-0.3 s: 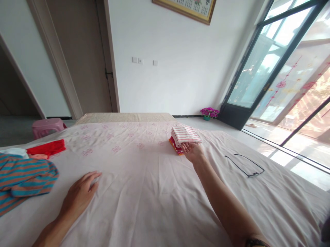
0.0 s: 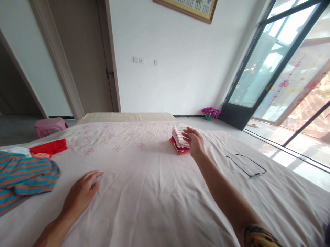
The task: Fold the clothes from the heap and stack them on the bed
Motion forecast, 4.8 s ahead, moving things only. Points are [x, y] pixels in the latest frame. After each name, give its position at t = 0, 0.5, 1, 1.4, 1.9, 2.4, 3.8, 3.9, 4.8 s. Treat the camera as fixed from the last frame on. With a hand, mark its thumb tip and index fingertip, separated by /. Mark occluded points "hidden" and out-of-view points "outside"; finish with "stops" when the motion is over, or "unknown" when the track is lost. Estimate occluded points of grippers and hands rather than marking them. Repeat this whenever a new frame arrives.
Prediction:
teal and orange striped T-shirt: [22, 176] [22, 176] [22, 176] [22, 176] [22, 176] [22, 176] [22, 176] [22, 176] outside
left hand: [98, 181]/[102, 173] [97, 181]/[102, 173] [97, 180]/[102, 173] [97, 181]/[102, 172] [97, 181]/[103, 172] [96, 181]/[103, 172] [90, 182]/[101, 173] [88, 181]/[97, 172] [42, 179]/[44, 179]
right hand: [188, 133]/[187, 129] [175, 133]/[177, 129] [176, 132]/[178, 128] [154, 148]/[152, 143] [149, 156]/[149, 150] stops

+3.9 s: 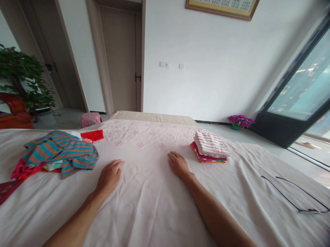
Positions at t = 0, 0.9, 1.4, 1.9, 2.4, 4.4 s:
teal and orange striped T-shirt: [63, 150] [63, 148] [63, 148] [79, 150] [124, 169] [141, 176]
left hand: [118, 169]/[124, 162] [88, 159]/[89, 159] [84, 163]/[85, 160] [125, 165]/[125, 165] [117, 163]/[118, 158] [129, 173]/[126, 168]
right hand: [171, 160]/[169, 155] [171, 160]/[169, 155] [171, 160]/[169, 154] [171, 160]/[169, 154] [171, 160]/[168, 155] [164, 163]/[163, 165]

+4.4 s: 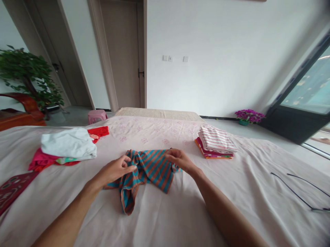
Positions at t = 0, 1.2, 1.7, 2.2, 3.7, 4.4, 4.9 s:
teal and orange striped T-shirt: [144, 170] [150, 157] [137, 156] [140, 153] [136, 155] [152, 129] [147, 156]
left hand: [134, 167]/[131, 162] [109, 151]/[114, 143] unknown
right hand: [168, 158]/[167, 160] [192, 133]/[188, 130] [202, 148]/[200, 150] [186, 126]/[185, 123] [197, 126]/[197, 122] [191, 138]/[192, 135] [198, 170]/[193, 167]

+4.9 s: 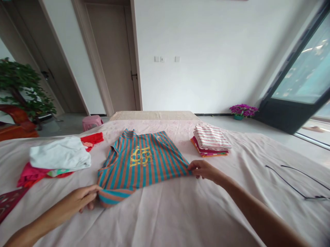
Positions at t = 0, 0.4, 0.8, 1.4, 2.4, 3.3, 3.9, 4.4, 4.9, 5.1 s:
right hand: [193, 169]/[189, 167] [181, 153]/[178, 153] [172, 138]/[171, 138] [168, 133]/[168, 132] [175, 148]/[173, 147] [202, 175]/[196, 175] [146, 154]/[147, 146] [174, 142]/[175, 138] [170, 144]/[169, 144] [177, 146]/[176, 143]

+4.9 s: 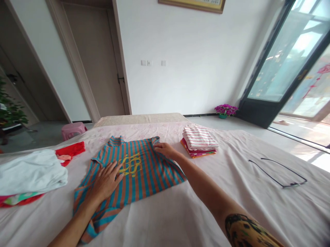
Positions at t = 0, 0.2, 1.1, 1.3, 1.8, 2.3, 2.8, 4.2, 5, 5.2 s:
left hand: [122, 174]/[122, 165] [122, 173]/[122, 165] [115, 160]/[110, 154] [115, 160]/[110, 154] [115, 160]/[110, 153] [115, 159]/[111, 154] [99, 164]/[99, 159] [151, 186]/[157, 187] [161, 195]/[164, 191] [150, 178]/[154, 178]
right hand: [160, 147]/[159, 147] [167, 148]/[165, 146] [159, 144]/[161, 143] [162, 143]/[163, 143] [161, 140]/[163, 136] [165, 139]/[169, 141] [169, 156]/[172, 158] [164, 141]/[163, 137] unknown

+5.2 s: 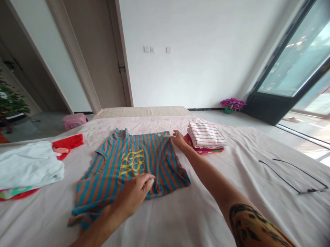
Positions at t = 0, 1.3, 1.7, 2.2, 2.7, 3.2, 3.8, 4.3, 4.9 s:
left hand: [151, 180]/[155, 179] [120, 174]/[119, 177] [133, 149]/[132, 142] [124, 141]/[124, 137] [111, 153]/[110, 147] [114, 172]/[115, 160] [74, 193]/[82, 180] [62, 231]/[77, 207] [80, 198]/[88, 185]
right hand: [170, 137]/[172, 132] [178, 165]/[175, 163] [149, 151]/[149, 142] [156, 140]/[160, 134] [160, 150]/[162, 141] [149, 174]/[153, 159] [167, 167]/[169, 156] [168, 167]/[168, 158] [168, 170]/[164, 168]

